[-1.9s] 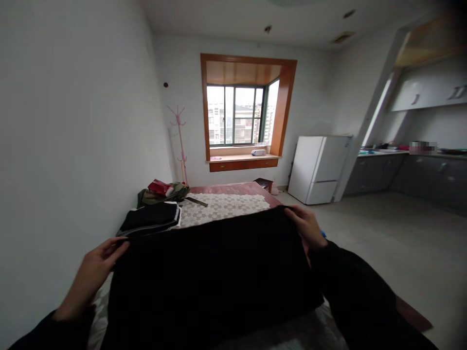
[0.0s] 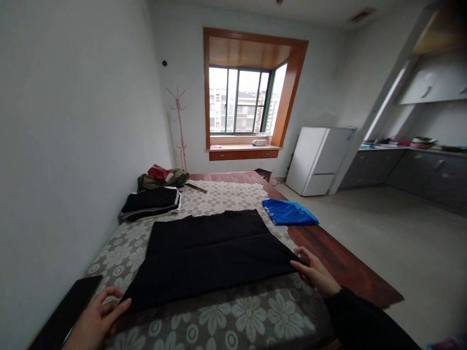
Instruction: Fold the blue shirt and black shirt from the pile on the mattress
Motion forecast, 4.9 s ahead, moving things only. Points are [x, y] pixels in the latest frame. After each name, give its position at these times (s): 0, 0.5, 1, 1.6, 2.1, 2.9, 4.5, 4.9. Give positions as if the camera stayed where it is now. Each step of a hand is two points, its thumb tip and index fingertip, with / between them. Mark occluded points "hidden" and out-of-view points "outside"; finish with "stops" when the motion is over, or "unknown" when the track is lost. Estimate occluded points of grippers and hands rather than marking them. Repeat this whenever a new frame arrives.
black shirt: [210, 255] [209, 268] [210, 265] [209, 251] [210, 251] [210, 251] hidden [217, 245]
right hand: [289, 261]/[294, 259] [304, 287]/[296, 276] [300, 245]/[294, 246] [263, 226]/[261, 223] [213, 253]/[210, 233] [227, 248]/[224, 231] [235, 221]/[227, 225] [231, 232]/[231, 222]

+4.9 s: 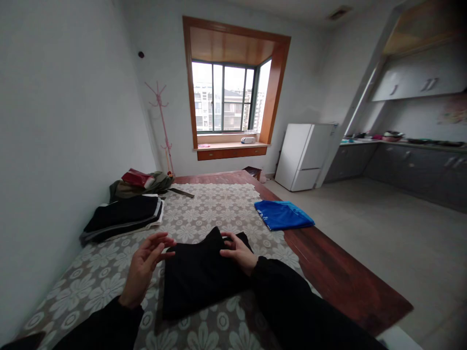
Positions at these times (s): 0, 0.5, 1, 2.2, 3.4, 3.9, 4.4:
black shirt: [203, 272] [216, 267] [218, 266] [217, 265] [285, 214] [280, 213] [289, 211]
left hand: [164, 244]/[166, 236] [192, 286]/[201, 268] [195, 290]/[198, 261] stops
right hand: [221, 251]/[220, 234] [242, 249]/[238, 228] [237, 253]/[244, 243] [239, 254]/[236, 227] [301, 205]/[293, 196] [297, 206]/[301, 199] [264, 214]/[264, 205]

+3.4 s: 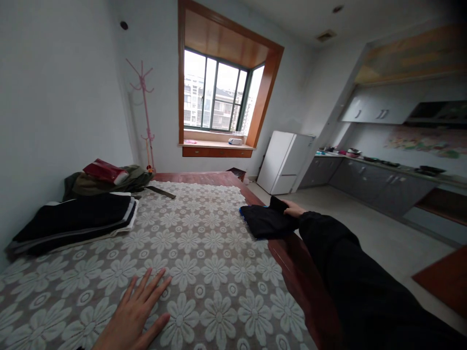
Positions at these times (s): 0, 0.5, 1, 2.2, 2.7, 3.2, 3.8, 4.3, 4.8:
black garment with white trim: [77, 216] [77, 216] [77, 216] [61, 215] [104, 271] [131, 259] [166, 273] [172, 260] [170, 252]
left hand: [164, 316]/[172, 280] [164, 315]/[173, 281] [166, 317]/[172, 280] [141, 282]/[143, 262] [72, 272]/[91, 253] [99, 261]/[124, 253] [96, 260]/[112, 263] [106, 249]/[101, 242] unknown
right hand: [285, 212]/[278, 202] [281, 213]/[284, 206] [248, 219]/[249, 210] [113, 210]/[112, 213] [162, 264]/[161, 264] [83, 300]/[92, 272] [249, 242]/[241, 238] [236, 229]/[237, 205] [228, 228]/[223, 215]

